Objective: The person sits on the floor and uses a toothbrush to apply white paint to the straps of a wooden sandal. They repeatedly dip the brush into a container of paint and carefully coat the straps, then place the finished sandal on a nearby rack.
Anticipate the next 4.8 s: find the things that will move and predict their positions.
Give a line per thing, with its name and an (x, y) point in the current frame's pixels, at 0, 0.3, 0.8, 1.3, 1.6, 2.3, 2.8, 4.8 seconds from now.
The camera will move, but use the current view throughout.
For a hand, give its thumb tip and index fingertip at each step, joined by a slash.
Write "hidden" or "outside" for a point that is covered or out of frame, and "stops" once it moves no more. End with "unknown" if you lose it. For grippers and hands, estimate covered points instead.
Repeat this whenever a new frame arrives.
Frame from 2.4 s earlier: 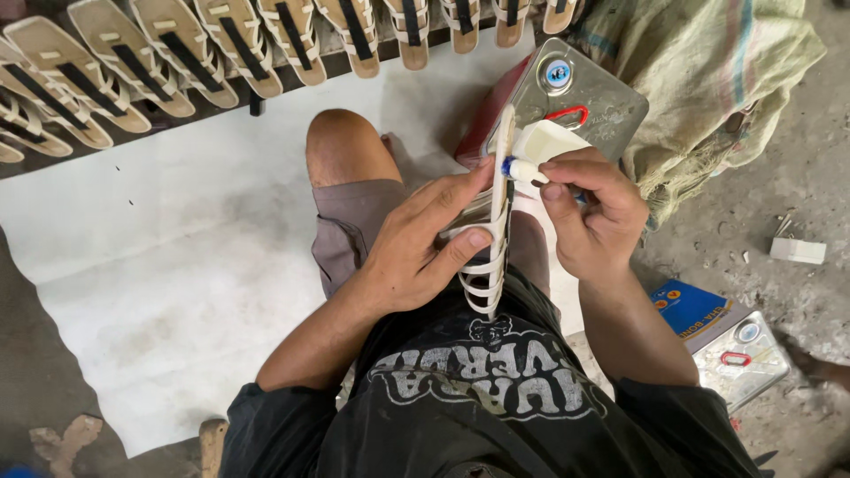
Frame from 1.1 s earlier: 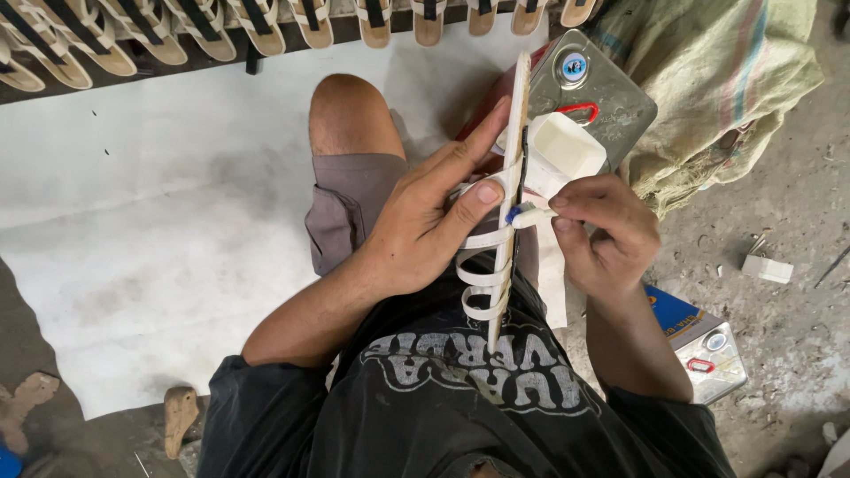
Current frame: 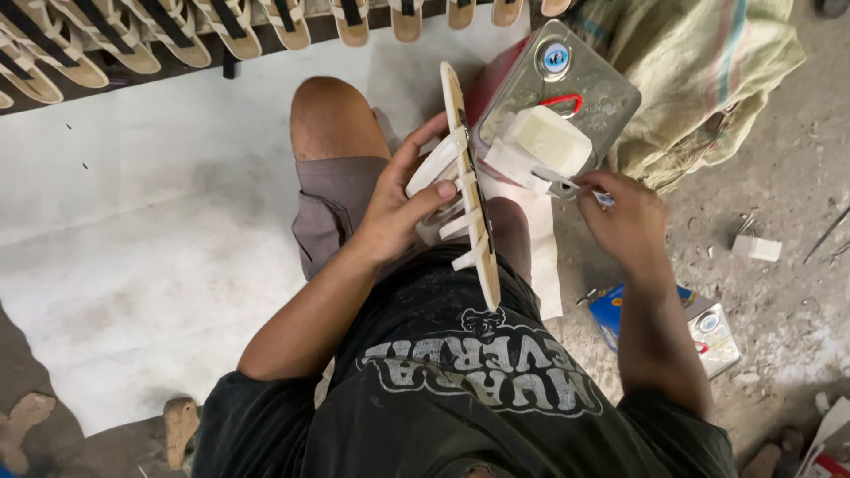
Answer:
white and blue toothbrush: (579, 189) (544, 222) (544, 220) (538, 246) (542, 239) (544, 262) (531, 241) (631, 152)
white-strapped sandal with tan sole: (466, 189) (489, 201) (490, 202) (476, 191) (481, 195) (480, 192) (486, 172) hidden
left hand: (452, 187)/(447, 119) (477, 216)/(472, 134) (480, 215)/(472, 132) (462, 202)/(449, 123) (468, 204)/(456, 125) (462, 195)/(453, 122) (482, 223)/(449, 132) (232, 109)/(223, 103)
right hand: (582, 193)/(580, 182) (541, 223)/(539, 213) (545, 220)/(546, 212) (535, 243)/(536, 236) (537, 238)/(539, 231) (543, 254)/(543, 245) (596, 185)/(555, 155) (603, 153)/(612, 148)

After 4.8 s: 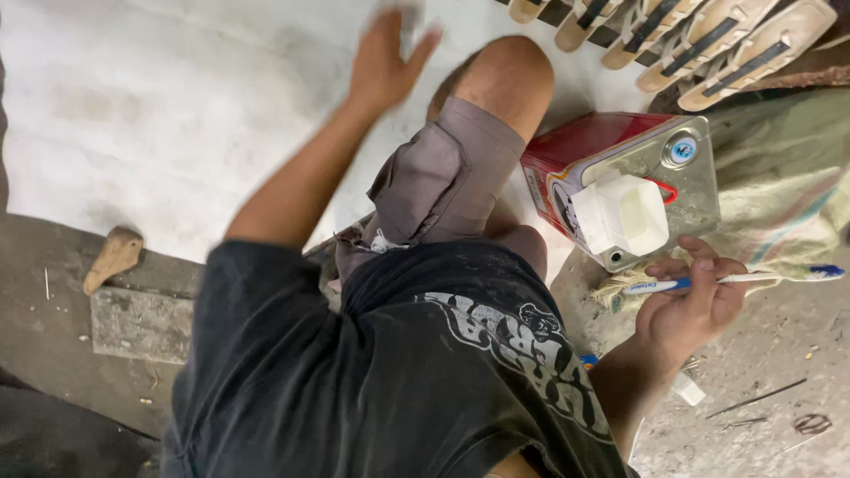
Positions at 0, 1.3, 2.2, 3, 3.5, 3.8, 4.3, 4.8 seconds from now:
white and blue toothbrush: (730, 278) (611, 328) (557, 325) (610, 299) (584, 287) (576, 283) (596, 289) (605, 304)
white-strapped sandal with tan sole: hidden hidden hidden (841, 6) (841, 6) (841, 6) (841, 6) outside
left hand: (442, 15)/(426, 2) (353, 205)/(354, 195) (395, 122)/(398, 126) (406, 154)/(404, 153) (422, 161)/(420, 157) (450, 172)/(449, 164) (430, 144)/(439, 107) outside
right hand: (708, 263)/(714, 264) (592, 314)/(596, 315) (548, 313)/(550, 319) (600, 302)/(611, 291) (575, 293)/(587, 283) (568, 289)/(575, 278) (587, 284)/(589, 280) (598, 297)/(598, 299)

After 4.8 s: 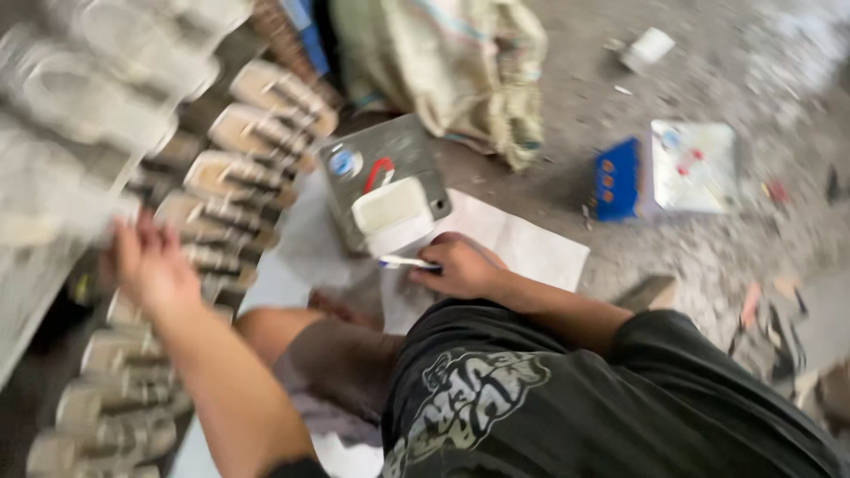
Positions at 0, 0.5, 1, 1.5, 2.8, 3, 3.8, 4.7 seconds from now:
white and blue toothbrush: (422, 264) (404, 204) (387, 211) (363, 215) (357, 92) (366, 80) (345, 212) (346, 208)
white-strapped sandal with tan sole: (64, 220) (372, 212) (354, 233) (358, 288) (263, 208) (269, 198) (246, 223) (234, 226)
left hand: (110, 217)/(111, 210) (406, 290)/(416, 281) (327, 307)/(321, 275) (336, 279)/(324, 264) (299, 220)/(268, 198) (324, 210)/(274, 196) (340, 244)/(294, 240) (340, 247)/(283, 247)
right hand: (410, 278)/(420, 268) (399, 262)/(403, 240) (408, 284)/(386, 224) (405, 258)/(388, 227) (366, 91)/(357, 84) (364, 90)/(357, 89) (356, 210)/(345, 203) (348, 201)/(341, 199)

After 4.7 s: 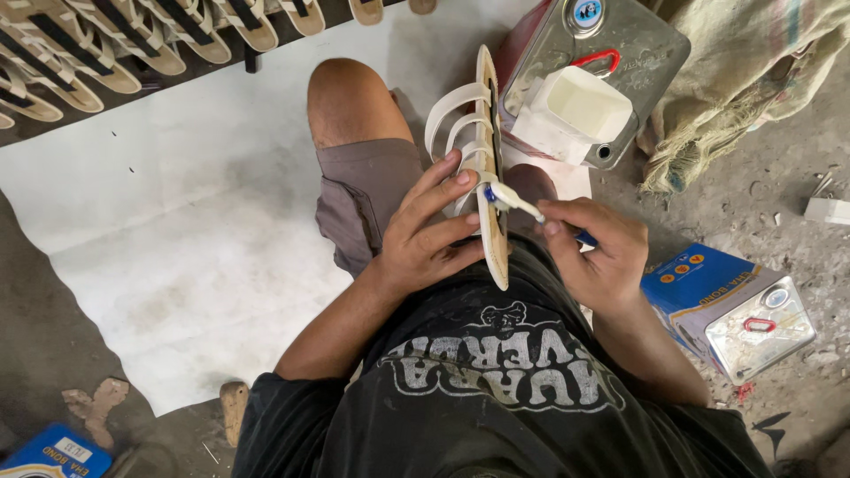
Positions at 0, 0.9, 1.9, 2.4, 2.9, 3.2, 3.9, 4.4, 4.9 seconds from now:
white and blue toothbrush: (545, 219) (614, 101) (553, 229) (552, 225) (565, 219) (569, 171) (555, 190) (547, 200) (566, 202)
white-strapped sandal with tan sole: (486, 167) (484, 181) (501, 185) (500, 207) (501, 200) (505, 201) (478, 236) (469, 238) (480, 240)
left hand: (502, 249)/(476, 214) (501, 230)/(472, 165) (507, 254)/(496, 205) (506, 271)/(490, 196) (506, 262)/(486, 157) (493, 240)/(496, 142) (448, 198)/(475, 113) (433, 176)/(473, 101) (450, 174)/(488, 108)
right hand: (554, 217)/(551, 208) (614, 105)/(616, 97) (550, 232)/(552, 219) (550, 229)/(554, 216) (564, 219)/(568, 205) (569, 183)/(578, 165) (550, 191)/(559, 180) (544, 199)/(553, 190) (566, 208)/(571, 195)

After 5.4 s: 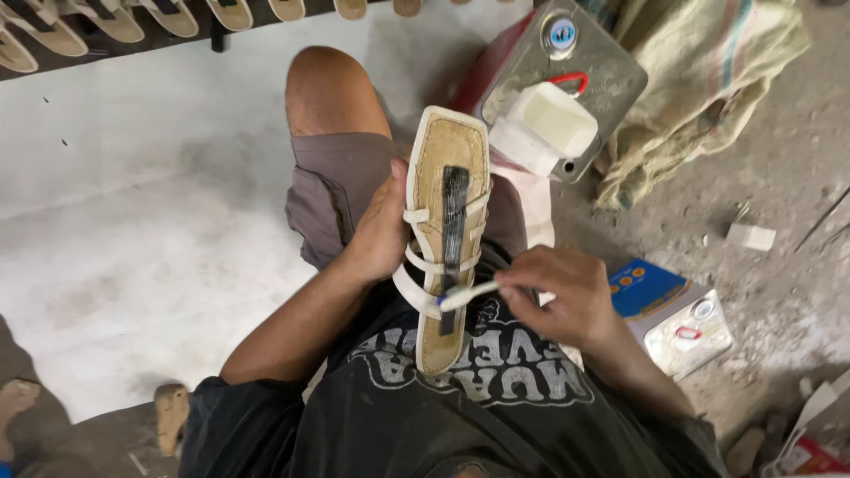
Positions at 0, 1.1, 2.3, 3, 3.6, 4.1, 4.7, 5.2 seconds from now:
white and blue toothbrush: (497, 284) (579, 180) (542, 221) (550, 226) (550, 232) (548, 241) (545, 243) (548, 233)
white-strapped sandal with tan sole: (446, 236) (463, 206) (473, 196) (465, 176) (468, 179) (462, 174) (449, 173) (454, 173)
left hand: (391, 165)/(451, 171) (453, 212)/(431, 128) (467, 212)/(432, 122) (469, 220)/(420, 126) (480, 251)/(419, 124) (482, 273)/(415, 135) (473, 257)/(384, 122) (479, 253)/(390, 111)
right hand: (498, 279)/(501, 274) (583, 186)/(580, 177) (545, 221)/(546, 216) (551, 222)/(555, 218) (548, 231)/(551, 224) (546, 238)/(553, 233) (544, 241)/(553, 235) (553, 231)/(557, 228)

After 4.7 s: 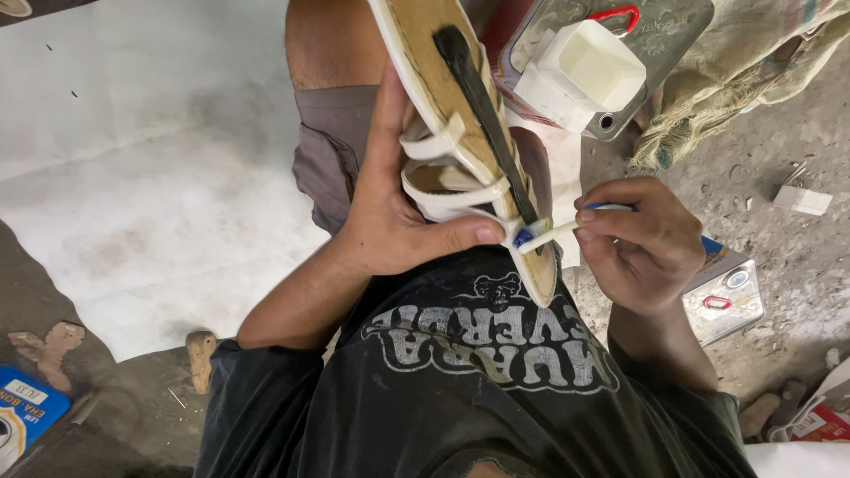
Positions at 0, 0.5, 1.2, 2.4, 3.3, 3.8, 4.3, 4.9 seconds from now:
white and blue toothbrush: (576, 223) (581, 212) (590, 230) (643, 80) (542, 196) (546, 213) (580, 119) (595, 142)
white-strapped sandal with tan sole: (471, 139) (477, 141) (461, 124) (470, 121) (500, 114) (491, 113) (521, 173) (517, 183)
left hand: (493, 237)/(396, 75) (501, 235)/(403, 61) (487, 191)/(375, 43) (500, 160)/(447, 75) (494, 184)/(486, 181) (495, 169)/(479, 134) (514, 206)/(521, 109) (507, 187)/(516, 69)
right hand: (575, 221)/(587, 216) (587, 210)/(593, 207) (594, 229)/(601, 222) (611, 78)/(605, 63) (545, 200)/(543, 182) (541, 214)/(544, 204) (585, 132)/(593, 111) (586, 143)/(594, 134)

